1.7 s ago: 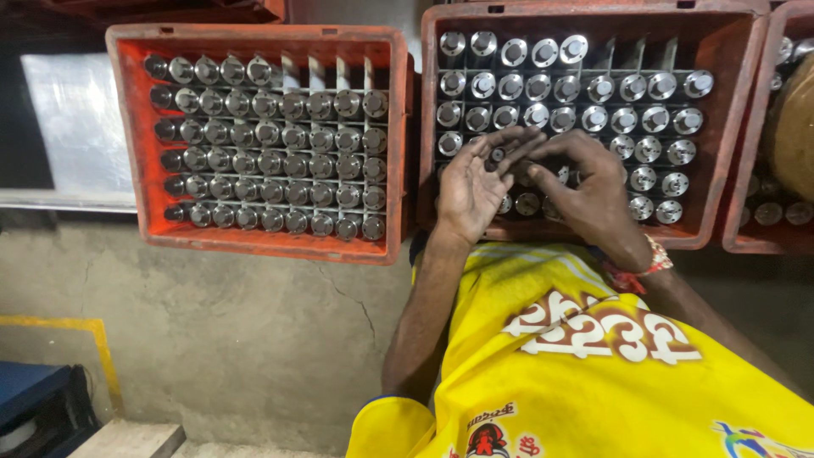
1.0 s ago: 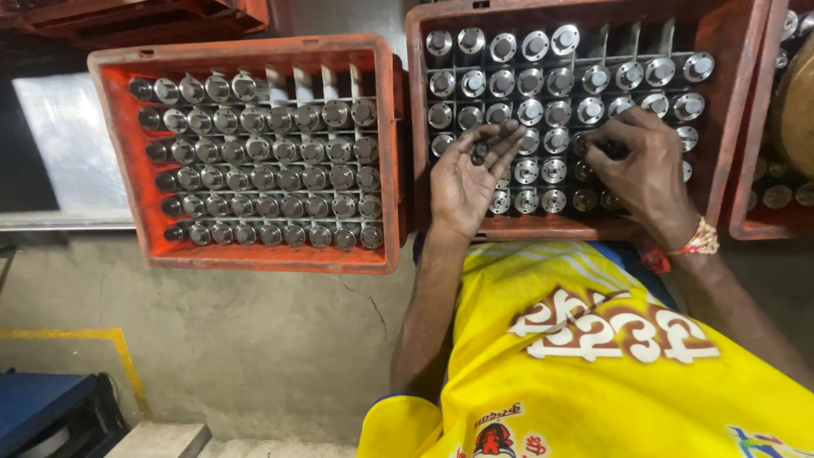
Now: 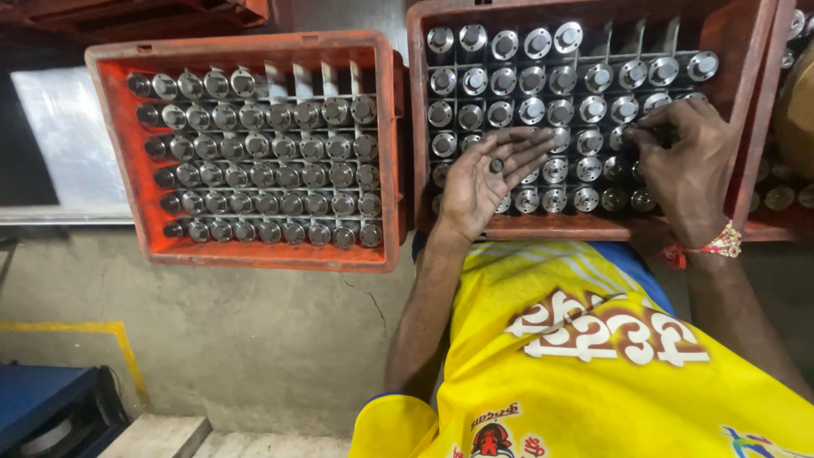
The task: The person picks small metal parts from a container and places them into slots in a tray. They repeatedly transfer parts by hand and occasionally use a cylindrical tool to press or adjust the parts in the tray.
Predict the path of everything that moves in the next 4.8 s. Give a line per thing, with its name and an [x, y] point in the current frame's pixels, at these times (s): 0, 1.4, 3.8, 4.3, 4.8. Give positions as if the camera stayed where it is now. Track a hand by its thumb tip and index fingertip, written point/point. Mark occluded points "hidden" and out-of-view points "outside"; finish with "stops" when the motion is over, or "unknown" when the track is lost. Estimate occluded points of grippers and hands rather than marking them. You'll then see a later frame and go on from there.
left hand: [488, 134]/[529, 131] [468, 130]/[502, 118] [388, 128]/[351, 104] [389, 125]/[352, 102] [391, 119]/[354, 99]
right hand: [639, 136]/[649, 135] [662, 145]/[652, 130] unknown

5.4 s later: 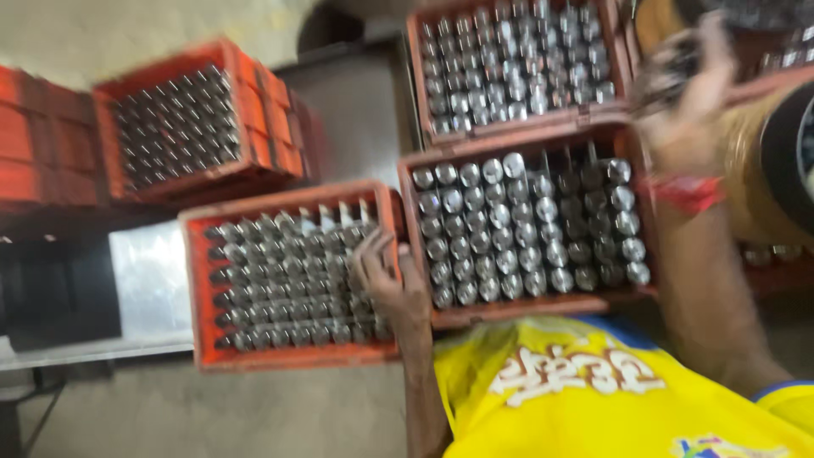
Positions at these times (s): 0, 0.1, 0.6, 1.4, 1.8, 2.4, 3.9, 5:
handful of small black caps: [672, 71] [583, 160] [541, 203] [487, 259] [493, 265] [528, 257] [510, 268] [524, 271]
left hand: [406, 246]/[395, 236] [434, 243]/[434, 229] [473, 236]/[504, 220] [472, 240]/[493, 230] [471, 244]/[492, 238] [508, 239]/[526, 234] [499, 245]/[522, 239] [517, 244]/[549, 238]
right hand: [714, 0]/[686, 37] [610, 105]/[594, 134] [471, 262]/[479, 256] [502, 281]/[497, 265] [507, 289]/[503, 262] [607, 264]/[608, 253] [633, 255]/[646, 255] [553, 281]/[559, 266]

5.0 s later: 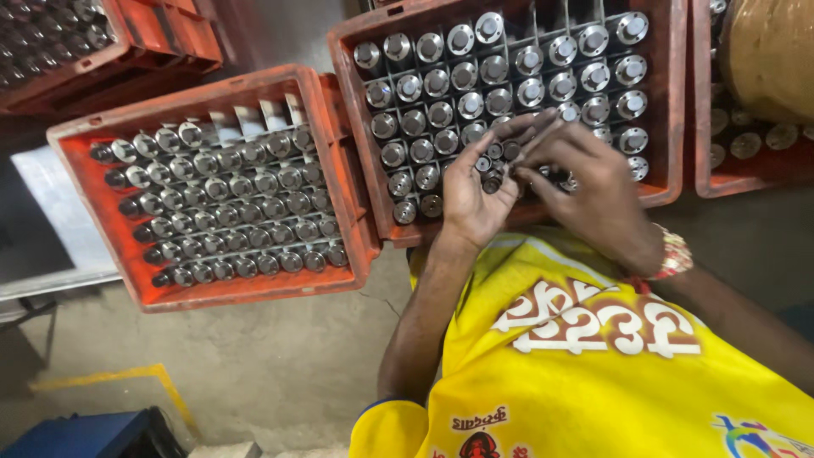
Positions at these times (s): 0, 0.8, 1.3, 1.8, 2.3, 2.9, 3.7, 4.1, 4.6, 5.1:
handful of small black caps: [496, 164] [497, 163] [497, 162] [498, 159] [503, 165] [484, 153] [486, 163] [473, 169] [481, 156] [465, 157]
left hand: [488, 130]/[528, 119] [497, 130]/[537, 119] [496, 130]/[537, 122] [495, 128]/[535, 120] [494, 129]/[534, 121] [470, 128]/[499, 124] [468, 136]/[490, 135] [458, 145]/[483, 144] [468, 134]/[492, 132] [451, 132]/[472, 131]
right hand: [530, 175]/[539, 156] [611, 155]/[624, 153] [614, 144]/[627, 142] [593, 174]/[594, 155] [532, 164]/[543, 147] [585, 176]/[584, 163] [592, 157]/[588, 152] [562, 151]/[566, 141] [554, 159]/[561, 150] [548, 172]/[553, 160]

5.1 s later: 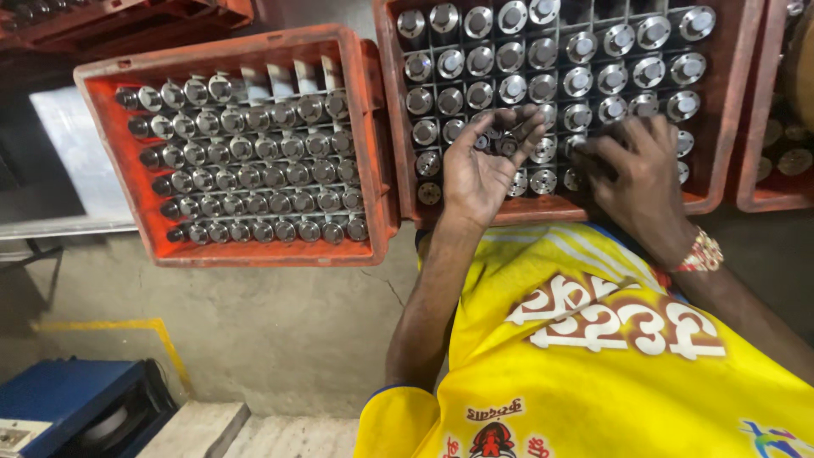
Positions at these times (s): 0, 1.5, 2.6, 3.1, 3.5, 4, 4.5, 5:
handful of small black caps: [497, 141] [496, 128] [460, 128] [465, 142] [410, 154] [414, 154] [458, 165] [406, 177]
left hand: [487, 114]/[509, 115] [478, 111]/[508, 100] [447, 108]/[475, 92] [444, 115]/[476, 100] [392, 140]/[408, 133] [399, 139]/[421, 124] [442, 140]/[473, 115] [383, 159]/[406, 139]
right hand: [580, 167]/[588, 154] [564, 170]/[559, 149] [529, 171]/[529, 154] [503, 147]/[509, 134] [494, 170]/[492, 150] [502, 167]/[502, 150] [486, 163]/[491, 147] [481, 166]/[478, 147]

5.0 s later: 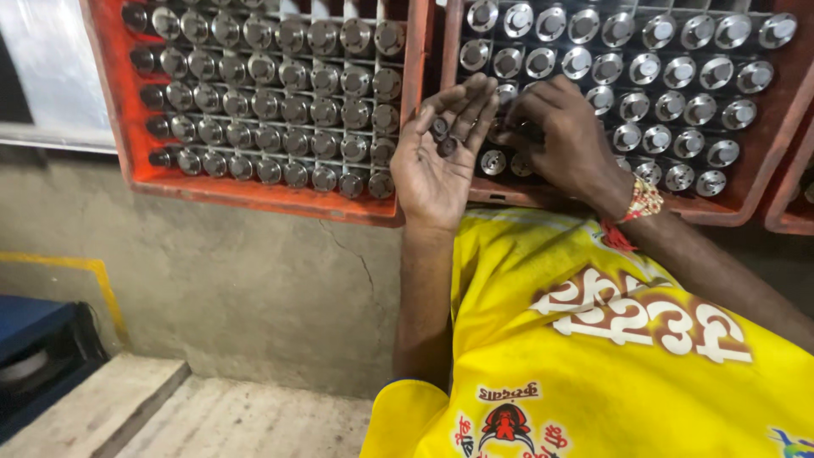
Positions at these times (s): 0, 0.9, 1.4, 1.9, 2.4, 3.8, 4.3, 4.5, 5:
handful of small black caps: [443, 136] [493, 129] [500, 123] [494, 127] [497, 123] [477, 128] [477, 119] [478, 119] [480, 128]
left hand: [421, 111]/[453, 93] [472, 106]/[507, 94] [481, 111]/[505, 108] [478, 109]/[496, 111] [482, 108]/[499, 109] [459, 109]/[476, 108] [460, 102]/[474, 104] [462, 99]/[477, 103] [462, 106]/[476, 110]
right hand: [514, 142]/[518, 121] [513, 159]/[520, 134] [517, 165]/[529, 142] [512, 175]/[530, 154] [515, 173]/[533, 153] [522, 166]/[538, 151] [525, 162]/[542, 144] [531, 161]/[543, 144] [530, 167]/[543, 151]

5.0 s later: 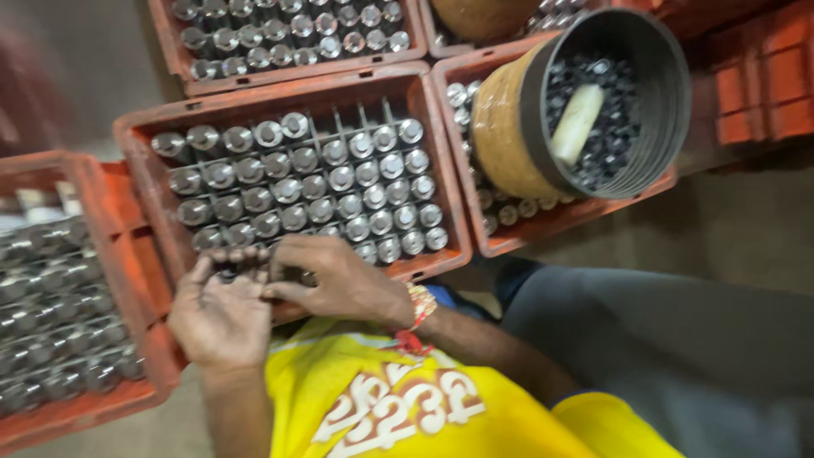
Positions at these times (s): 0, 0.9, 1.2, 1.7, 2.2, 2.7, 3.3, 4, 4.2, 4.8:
handful of small black caps: [228, 272] [228, 266] [225, 266] [208, 265] [152, 304] [141, 321] [167, 296] [119, 341] [125, 337] hidden
left hand: [200, 262]/[216, 259] [202, 256]/[217, 255] [199, 256]/[214, 255] [169, 258]/[185, 259] [117, 301]/[131, 296] [107, 321]/[124, 315] [129, 300]/[153, 266] [91, 336]/[104, 324] [97, 332]/[110, 321] [161, 291]/[189, 247]
right hand: [272, 295]/[277, 277] [273, 283]/[284, 268] [273, 284]/[282, 267] [285, 265]/[298, 252] [246, 280]/[250, 264] [241, 274]/[227, 261] [192, 302]/[174, 287] [248, 284]/[231, 281] [236, 293]/[230, 282] [204, 298]/[177, 291]

